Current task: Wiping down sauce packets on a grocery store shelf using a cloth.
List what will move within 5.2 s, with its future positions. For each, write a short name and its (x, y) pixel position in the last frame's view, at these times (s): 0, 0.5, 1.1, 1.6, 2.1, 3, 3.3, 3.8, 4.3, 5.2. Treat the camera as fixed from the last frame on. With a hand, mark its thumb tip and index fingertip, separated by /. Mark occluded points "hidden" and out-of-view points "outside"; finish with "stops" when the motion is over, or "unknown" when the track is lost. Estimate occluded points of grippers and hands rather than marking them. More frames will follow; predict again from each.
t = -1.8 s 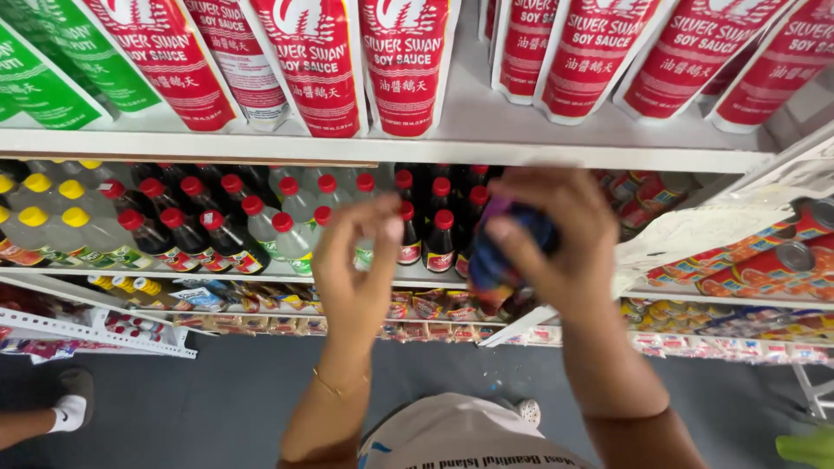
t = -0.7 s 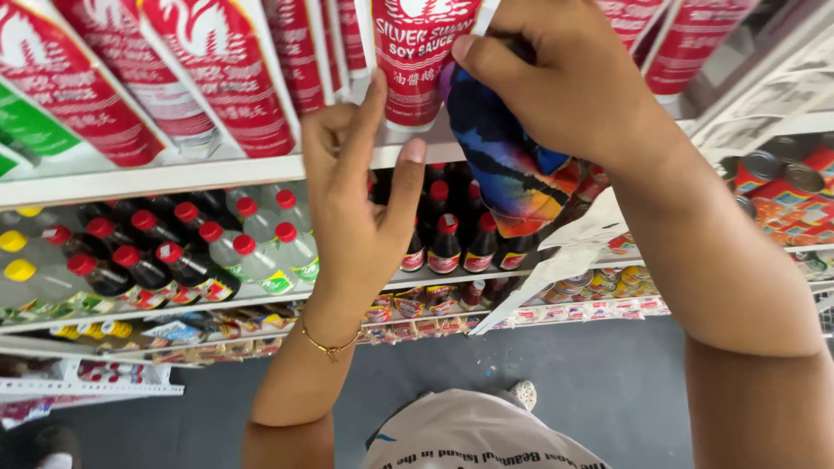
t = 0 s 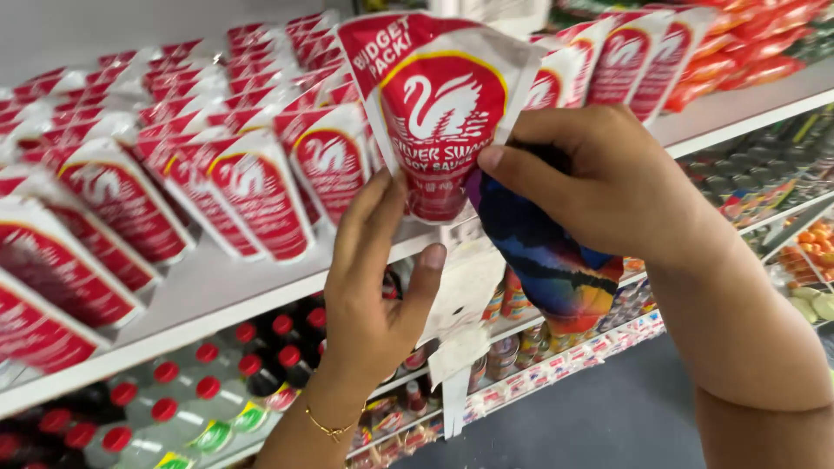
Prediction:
multicolored cloth: (550, 254) (726, 183) (690, 162) (664, 162) (732, 162) (233, 387) (159, 396) (134, 399) (307, 362) (709, 211)
red soy sauce packet: (439, 120) (650, 69) (635, 87) (612, 99) (651, 85) stops
red soy sauce packet: (33, 319) (33, 319) (33, 319) (33, 319) (33, 319) (33, 319) (33, 319) outside (165, 272) (660, 125)
left hand: (437, 250)/(400, 185) (651, 174)/(621, 116) (647, 154)/(627, 115) (639, 161)/(598, 133) (694, 200)/(678, 154) (59, 385)/outside outside (9, 388)/outside (152, 371)/(43, 335) (678, 211)/(638, 136)
right hand: (499, 165)/(511, 190) (696, 100)/(696, 128) (667, 104)/(664, 123) (645, 113)/(634, 124) (716, 105)/(693, 93) (151, 367)/(118, 328) (72, 368)/(50, 326) (39, 359)/(75, 331) (232, 292)/(249, 268) (685, 143)/(689, 156)

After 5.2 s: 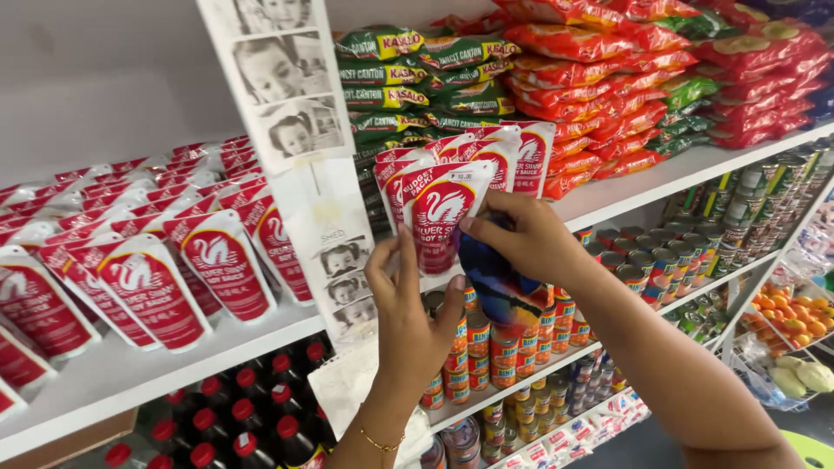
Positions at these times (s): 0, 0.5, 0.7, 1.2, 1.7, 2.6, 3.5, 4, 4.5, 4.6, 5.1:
multicolored cloth: (503, 280) (466, 264) (461, 261) (461, 259) (478, 263) (504, 279) outside outside outside outside outside
red soy sauce packet: (439, 215) (417, 204) (405, 209) (397, 209) (393, 203) (383, 202) stops
left hand: (461, 282)/(405, 226) (455, 260)/(428, 228) (447, 259)/(425, 231) (441, 270)/(418, 250) (445, 267)/(409, 243) (457, 279)/(440, 254) outside outside outside outside outside
right hand: (471, 227)/(482, 236) (439, 223)/(441, 223) (427, 224)/(429, 224) (426, 227)/(422, 224) (435, 233)/(430, 237) (456, 242)/(444, 245) (12, 448)/(15, 429) outside outside outside outside

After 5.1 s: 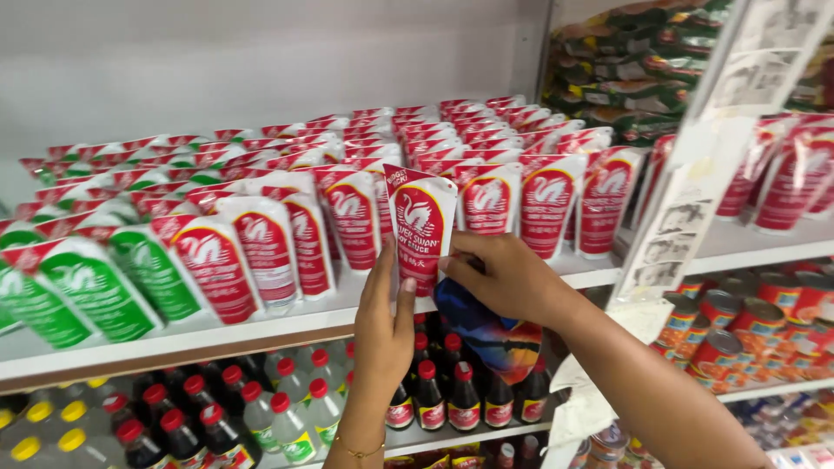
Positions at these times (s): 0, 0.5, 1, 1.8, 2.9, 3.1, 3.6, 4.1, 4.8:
multicolored cloth: (489, 332) (741, 321) outside (790, 248) (782, 243) (780, 244) (764, 244) (731, 271) (547, 322)
red soy sauce packet: (420, 232) (624, 215) outside (700, 185) (721, 175) stops
left hand: (413, 281)/(394, 237) (623, 270)/(613, 211) outside (765, 239)/(729, 205) (764, 240)/(743, 211) (761, 239)/(741, 210) (758, 239)/(735, 212) (638, 296)/(648, 274) (467, 265)/(444, 234)
right hand: (449, 273)/(451, 274) (693, 253)/(678, 253) outside (749, 205)/(734, 206) (769, 199)/(747, 208) (763, 199)/(742, 207) (760, 204)/(738, 209) (772, 255)/(746, 242) (546, 281)/(529, 234)

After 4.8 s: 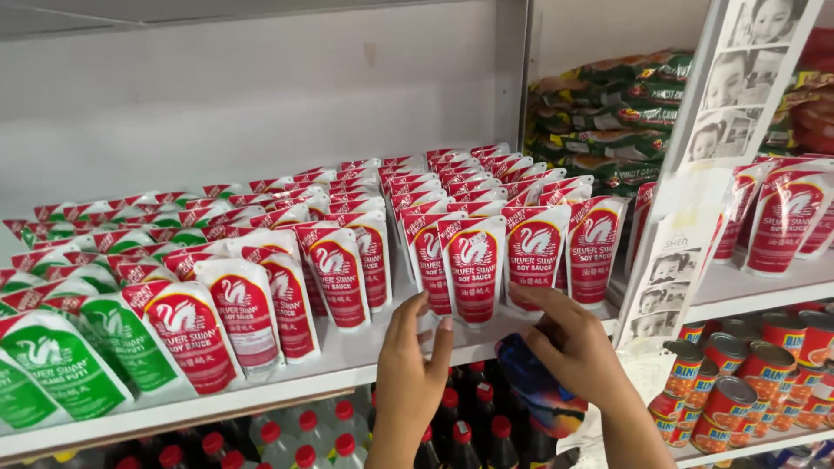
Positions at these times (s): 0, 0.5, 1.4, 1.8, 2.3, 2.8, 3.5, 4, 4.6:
multicolored cloth: (538, 384) (533, 389) (521, 384) (642, 380) outside (816, 299) (798, 297) (801, 293) (824, 295)
red soy sauce packet: (474, 267) (474, 267) (479, 282) (577, 278) (759, 242) (745, 222) (735, 220) (722, 213) (735, 228)
left hand: (453, 326)/(428, 293) (447, 321)/(418, 291) (467, 322)/(440, 283) (576, 320)/(554, 270) (763, 299)/(748, 241) (787, 267)/(743, 232) (790, 269)/(757, 256) (781, 260)/(731, 263) (818, 284)/(763, 261)
right hand: (535, 339)/(515, 291) (499, 325)/(498, 290) (510, 320)/(509, 314) (629, 317)/(625, 310) (828, 271)/(821, 272) (786, 248)/(782, 241) (757, 249)/(741, 245) (753, 250)/(717, 233) (785, 247)/(768, 230)

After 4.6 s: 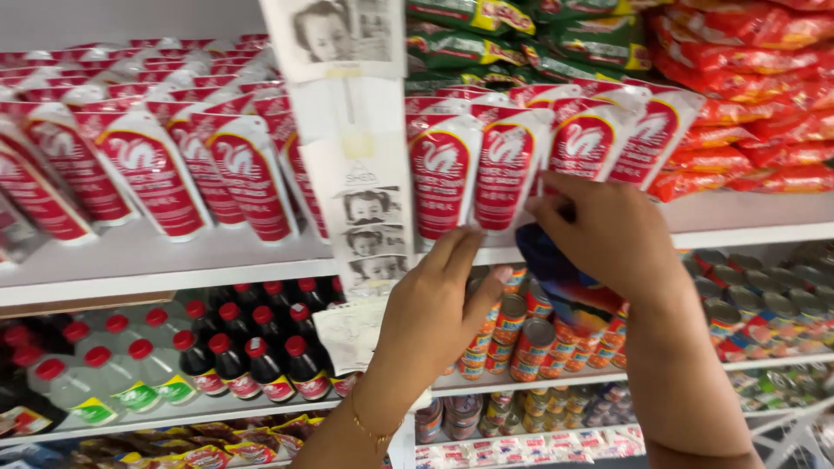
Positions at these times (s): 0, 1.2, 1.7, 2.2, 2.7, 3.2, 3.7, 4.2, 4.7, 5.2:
multicolored cloth: (568, 280) (129, 334) (161, 318) (159, 323) (151, 375) (504, 349) (612, 284) (595, 278) (519, 310) (407, 357)
red soy sauce packet: (150, 176) (150, 176) (154, 190) (155, 209) (184, 228) (508, 214) (599, 175) (573, 173) (541, 205) hidden
left hand: (508, 275)/(480, 233) (44, 260)/(30, 210) (33, 258)/(39, 223) outside/(17, 231) (62, 274)/(61, 252) (422, 261)/(429, 232) (562, 234)/(560, 194) (546, 238)/(540, 200) (502, 305)/(490, 251) (215, 336)/(193, 298)
right hand: (540, 214)/(546, 188) (47, 274)/(104, 201) (102, 255)/(144, 204) (125, 248)/(143, 224) (141, 280)/(143, 243) (494, 251)/(501, 228) (599, 209)/(599, 190) (580, 215)/(584, 184) unknown

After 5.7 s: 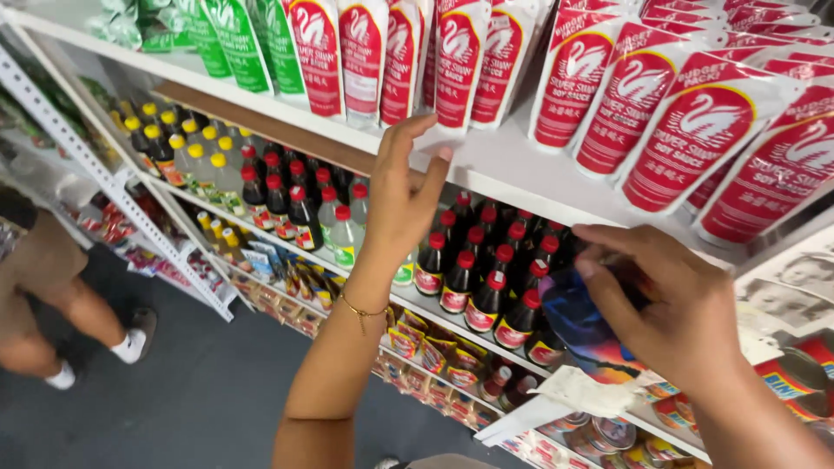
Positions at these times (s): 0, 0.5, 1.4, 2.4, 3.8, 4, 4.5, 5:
multicolored cloth: (589, 319) (472, 202) (458, 184) outside outside outside outside outside
red soy sauce packet: (457, 63) (458, 61) (480, 82) outside outside outside outside outside
left hand: (446, 156)/(437, 119) (432, 100)/(416, 68) (434, 104)/(411, 49) outside outside outside outside outside
right hand: (592, 270)/(585, 228) (465, 136)/(463, 88) (459, 106)/(466, 94) outside outside outside outside outside

